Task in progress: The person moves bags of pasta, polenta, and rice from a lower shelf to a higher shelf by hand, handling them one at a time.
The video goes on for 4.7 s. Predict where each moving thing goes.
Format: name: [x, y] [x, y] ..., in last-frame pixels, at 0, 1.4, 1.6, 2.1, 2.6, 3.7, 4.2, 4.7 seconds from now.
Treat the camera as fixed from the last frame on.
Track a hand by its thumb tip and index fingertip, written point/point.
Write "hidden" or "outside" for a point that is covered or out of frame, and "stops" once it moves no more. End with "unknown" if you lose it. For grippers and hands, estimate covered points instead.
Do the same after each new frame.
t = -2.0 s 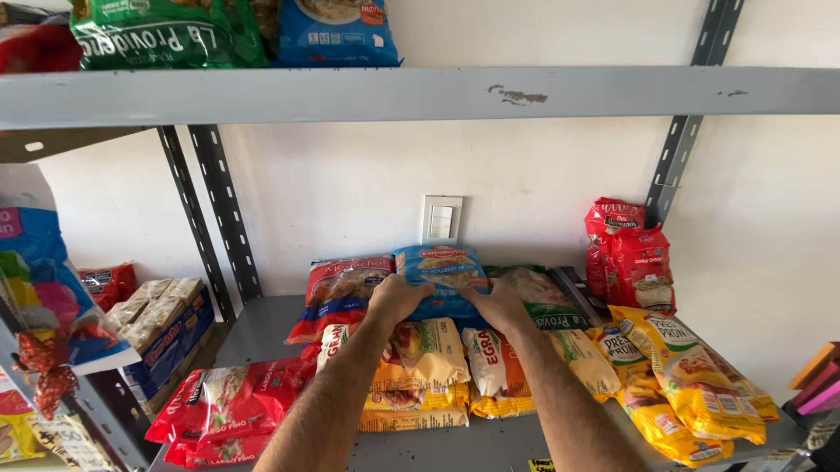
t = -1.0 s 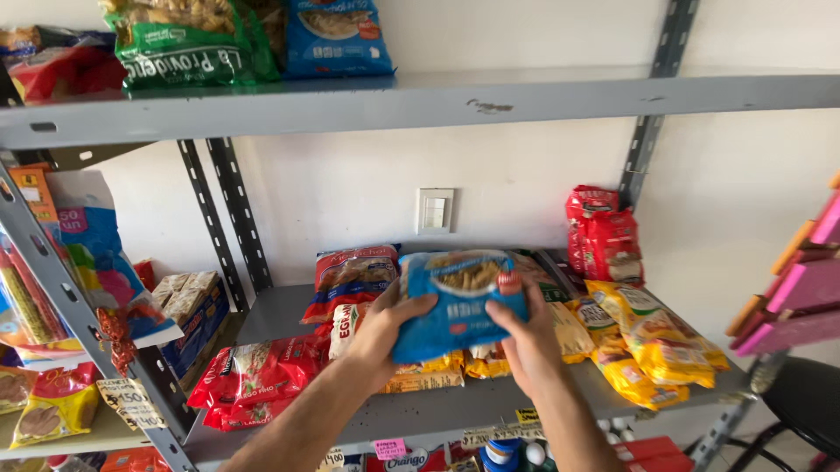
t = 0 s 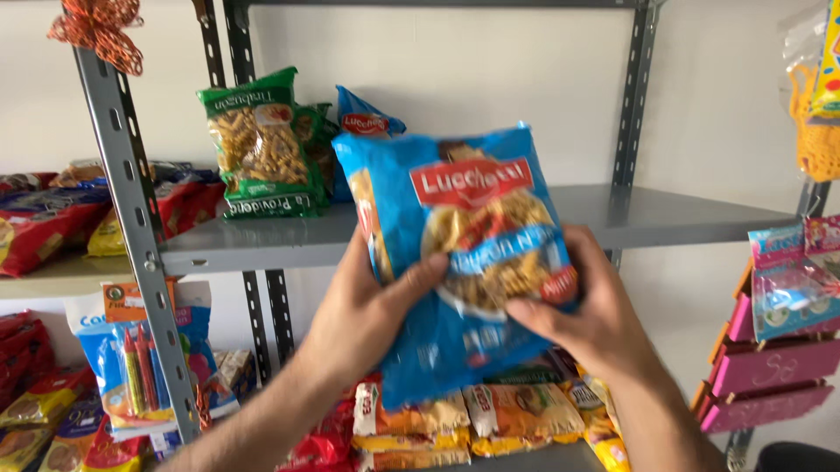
blue Lucchetti tirabuzón pasta bag: [459, 260] [371, 164] [370, 164] [368, 163] [371, 167] [386, 196] stops
left hand: [438, 261]/[425, 220] [338, 153]/[336, 109] [371, 182]/[372, 156] [371, 191]/[374, 168] [366, 185]/[367, 179] [460, 379]/[449, 362] [440, 367]/[428, 368] [438, 369]/[430, 375]
right hand: [519, 308]/[534, 248] [403, 196]/[401, 159] [397, 194]/[398, 164] [408, 191]/[403, 164] [420, 196]/[413, 171] [497, 342]/[497, 334] [465, 368]/[482, 357] [444, 364]/[468, 385]

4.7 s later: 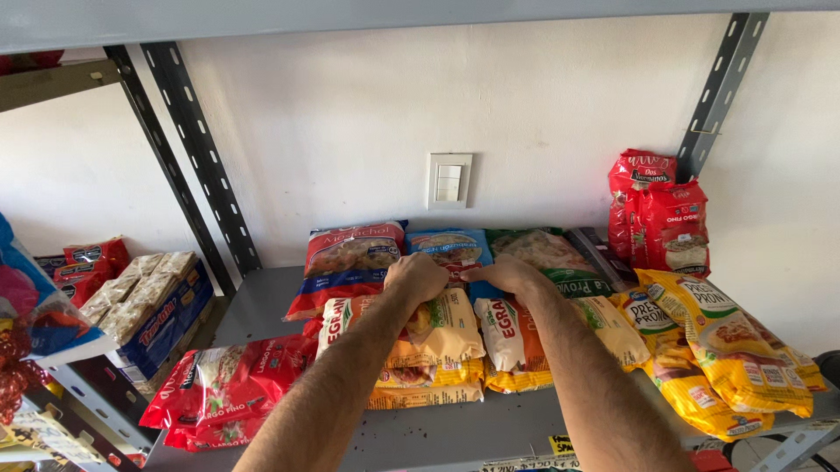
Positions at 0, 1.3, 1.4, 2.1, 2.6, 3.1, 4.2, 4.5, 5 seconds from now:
blue Lucchetti tirabuzón pasta bag: [450, 258] [541, 299] [561, 303] outside outside outside outside outside outside
left hand: [440, 275]/[430, 281] [523, 313]/[522, 245] [540, 319]/[534, 249] unknown
right hand: [447, 270]/[479, 297] [576, 249]/[556, 254] [606, 241]/[574, 255] unknown

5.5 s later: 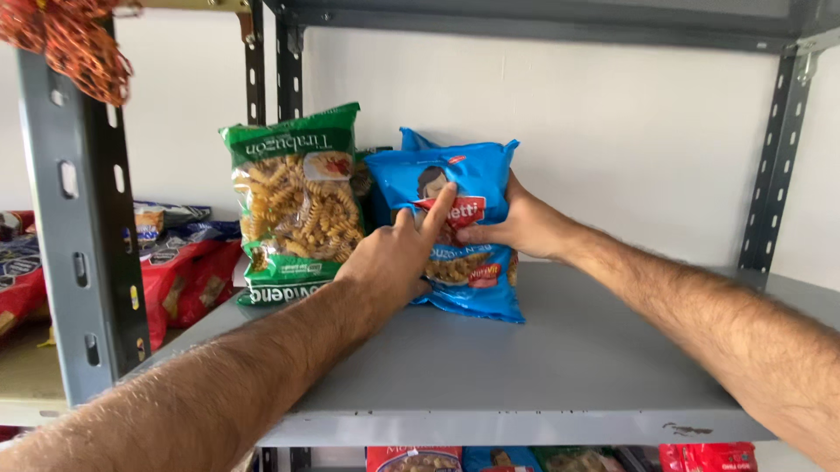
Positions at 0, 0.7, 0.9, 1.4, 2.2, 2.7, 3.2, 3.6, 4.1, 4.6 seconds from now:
blue Lucchetti tirabuzón pasta bag: [453, 229] [449, 256] [451, 265] [465, 272] stops
blue Lucchetti mostachol pasta bag: [499, 460] [499, 460] [499, 460] [499, 460] [499, 460] [499, 460] outside outside outside outside
left hand: [426, 289]/[453, 189] [435, 310]/[421, 198] [435, 317]/[413, 206] [459, 347]/[425, 224] outside outside outside outside/[477, 451] outside/[519, 447] outside
right hand: [444, 243]/[463, 174] [476, 236]/[511, 217] [490, 253]/[524, 229] [560, 313]/[563, 241] outside outside outside outside/[541, 458] outside/[582, 452] outside

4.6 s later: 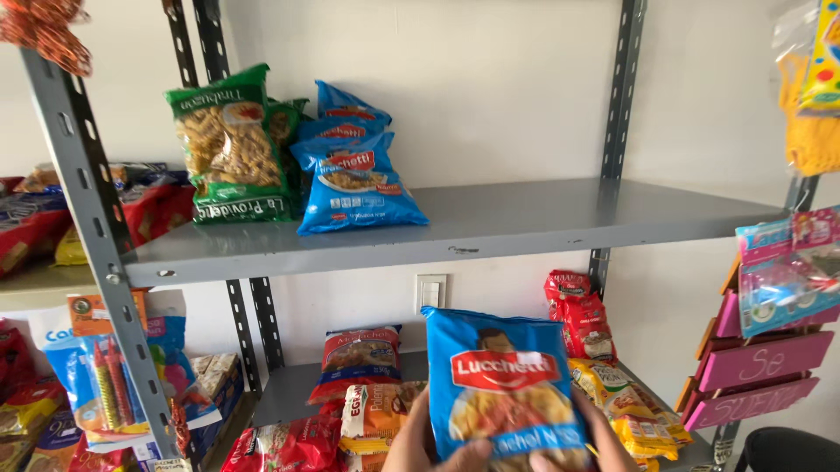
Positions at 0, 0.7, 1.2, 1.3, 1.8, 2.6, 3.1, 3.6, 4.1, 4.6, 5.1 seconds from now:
blue Lucchetti mostachol pasta bag: [503, 400] [502, 218] [473, 153] [477, 156] [458, 186] [445, 187] stops
left hand: [490, 428]/[461, 382] [483, 207]/[463, 176] [402, 190]/[390, 145] [394, 211]/[393, 165] [402, 233]/[402, 196] [398, 230]/[397, 195] [458, 304]/[459, 286] [380, 385]/[377, 371] [482, 427]/[474, 413] [496, 380]/[478, 385] [514, 390]/[487, 385]
right hand: [534, 432]/[571, 378] [524, 217]/[557, 166] [467, 134]/[492, 103] [473, 135]/[500, 106] [450, 164]/[455, 164] [445, 197]/[455, 156] [451, 192]/[447, 156] [534, 316]/[529, 303] [528, 410]/[535, 397] [535, 379]/[539, 373] [520, 370]/[536, 366]

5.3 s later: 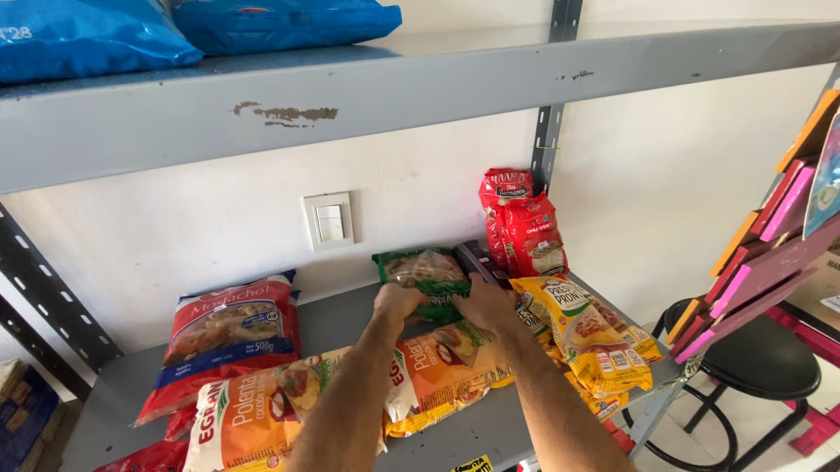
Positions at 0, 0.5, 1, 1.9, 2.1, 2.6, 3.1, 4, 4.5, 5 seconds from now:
green La Providencia mostacholes bag: [425, 281] [415, 271] [400, 280] outside hidden hidden outside outside outside outside
left hand: [434, 303]/[415, 300] [411, 243]/[401, 246] [415, 328]/[347, 283] outside unknown
right hand: [456, 293]/[473, 275] [424, 283]/[435, 257] [418, 266]/[429, 245] unknown

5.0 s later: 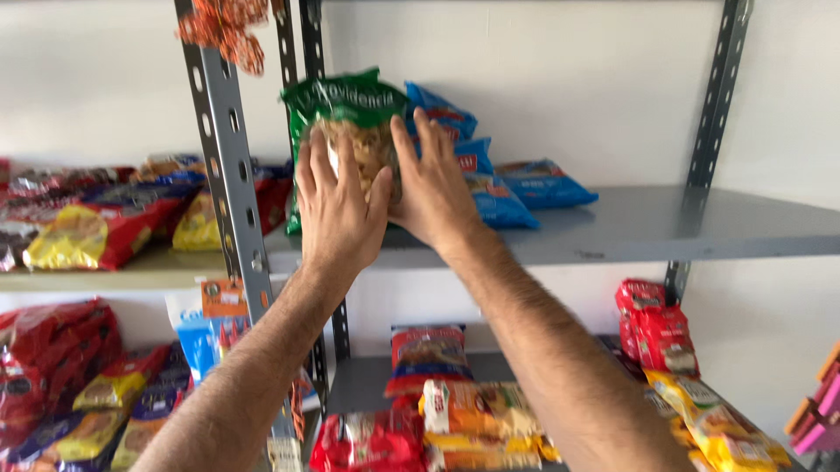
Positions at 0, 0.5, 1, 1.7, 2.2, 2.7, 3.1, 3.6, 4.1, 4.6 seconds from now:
orange Egran polenta bag: [475, 408] [475, 408] [475, 408] [477, 428] [474, 435] [487, 452] [507, 455] [526, 469] [585, 454] [651, 219]
orange Egran polenta bag: [612, 421] [612, 421] [612, 421] [612, 421] [612, 421] [612, 421] [595, 426] [615, 411] [736, 438] outside
left hand: [383, 173]/[339, 142] [470, 360]/[464, 338] outside/[479, 465] outside [497, 453]/[495, 448] [497, 453]/[477, 445] [514, 460]/[497, 447] outside/[521, 455] outside/[572, 446] [679, 230]/[636, 225]
right hand: [384, 202]/[395, 119] [518, 292]/[532, 246] [550, 466]/[549, 435] [491, 464]/[497, 395] [485, 463]/[496, 412] [570, 471]/[577, 400] [615, 471]/[586, 393] [608, 436]/[622, 404] [698, 453]/[743, 410] outside

